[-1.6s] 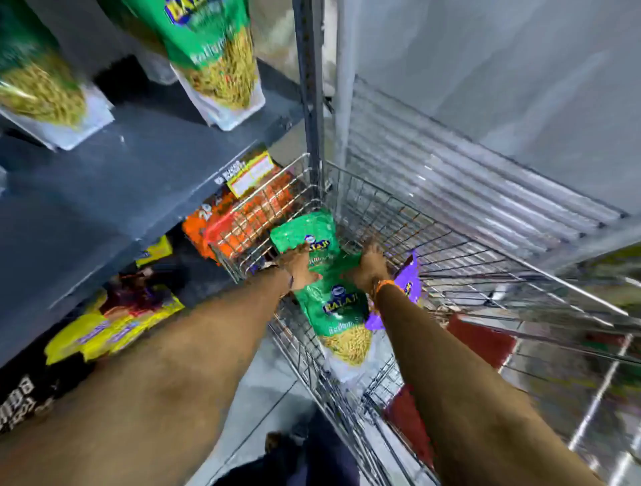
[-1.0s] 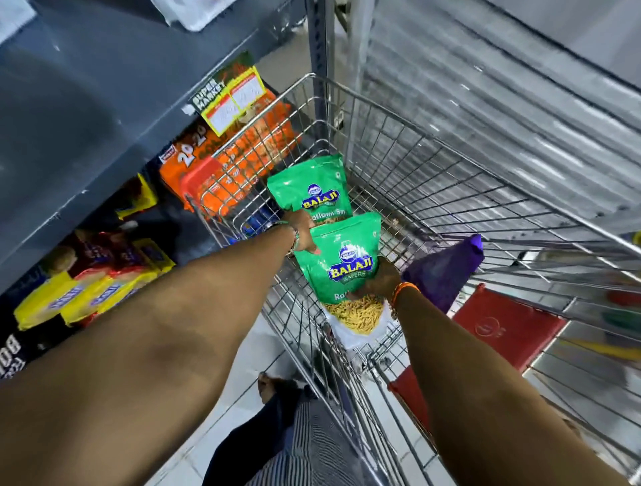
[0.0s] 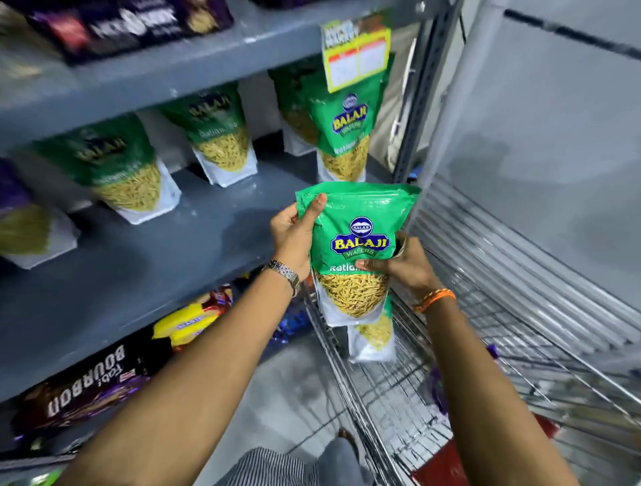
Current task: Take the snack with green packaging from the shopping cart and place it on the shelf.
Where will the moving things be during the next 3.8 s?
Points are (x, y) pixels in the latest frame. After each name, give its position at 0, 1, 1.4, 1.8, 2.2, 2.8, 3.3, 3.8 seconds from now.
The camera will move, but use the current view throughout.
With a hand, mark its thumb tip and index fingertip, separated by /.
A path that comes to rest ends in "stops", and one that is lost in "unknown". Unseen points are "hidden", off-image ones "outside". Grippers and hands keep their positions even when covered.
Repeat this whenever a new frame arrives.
green Balaji Ratlami Sev pouch: (356, 253) (266, 161) stops
green Balaji Ratlami Sev pouch: (373, 334) (373, 334) (373, 334) (369, 306) (370, 310) (375, 303) (335, 257) (189, 203)
left hand: (326, 203)/(327, 204) (223, 121)/(217, 123) (308, 223)/(299, 219) (358, 289)/(358, 292) (352, 288)/(342, 302) (347, 271)/(347, 285) (289, 226)/(294, 247) (129, 174)/(135, 187)
right hand: (361, 272)/(364, 250) (266, 178)/(284, 163) (365, 246)/(379, 232) (379, 323)/(394, 321) (369, 335)/(374, 331) (380, 336)/(384, 327) (344, 301)/(347, 276) (202, 243)/(214, 211)

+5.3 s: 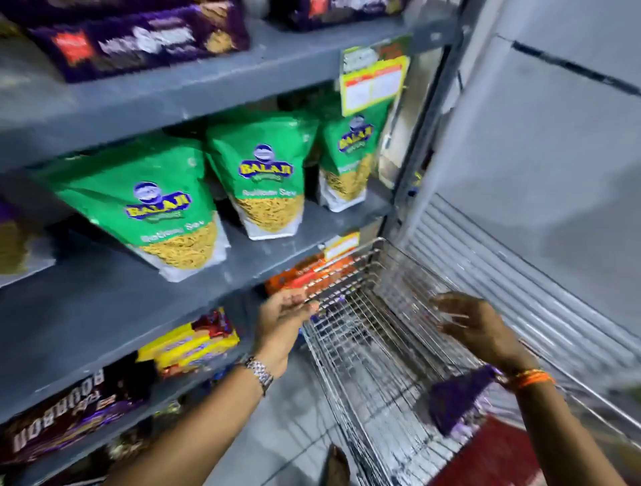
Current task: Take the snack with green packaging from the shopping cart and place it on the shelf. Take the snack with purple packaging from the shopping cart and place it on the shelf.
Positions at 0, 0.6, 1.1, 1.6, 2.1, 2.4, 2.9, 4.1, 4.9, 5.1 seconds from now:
purple Balaji Aloo Sev pouch: (458, 400) (464, 395) (449, 397) (424, 350) (389, 299) (294, 302) (15, 315) outside outside outside
left hand: (321, 312)/(313, 298) (482, 434)/(456, 401) (428, 386)/(426, 379) (423, 331)/(410, 325) (360, 260)/(364, 252) (225, 263)/(228, 254) outside (34, 362)/outside outside (82, 323)/(47, 314)
right hand: (442, 335)/(438, 312) (509, 400)/(483, 374) (480, 371)/(479, 374) (458, 369)/(470, 348) (396, 357)/(393, 319) (317, 353)/(308, 315) (67, 366)/(81, 308) outside (61, 261)/(63, 242) (196, 254)/(200, 239)

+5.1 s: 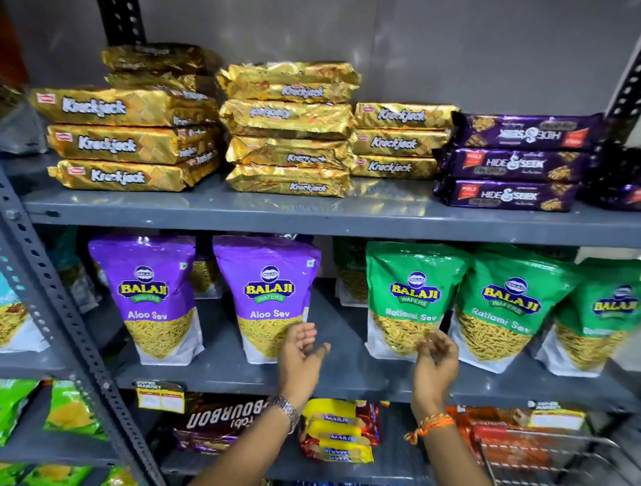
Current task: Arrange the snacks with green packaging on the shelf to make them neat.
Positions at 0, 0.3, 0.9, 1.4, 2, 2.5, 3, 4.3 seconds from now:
green Balaji Ratlami Sev pouch: (506, 308) (506, 308) (506, 308) (506, 308) (500, 309) (494, 312) stops
green Balaji Ratlami Sev pouch: (411, 300) (412, 300) (389, 302) (383, 302) stops
left hand: (328, 350)/(315, 331) (383, 355)/(367, 323) (368, 364)/(366, 335) (384, 374)/(382, 359) (470, 355)/(457, 333) (472, 374)/(461, 338) (464, 373)/(462, 340) (382, 358)/(362, 334)
right hand: (419, 342)/(430, 332) (422, 353)/(437, 329) (402, 354)/(403, 331) (469, 369)/(478, 348) (514, 366)/(520, 342) (507, 372)/(508, 342) (508, 372)/(511, 342) (483, 367)/(500, 345)

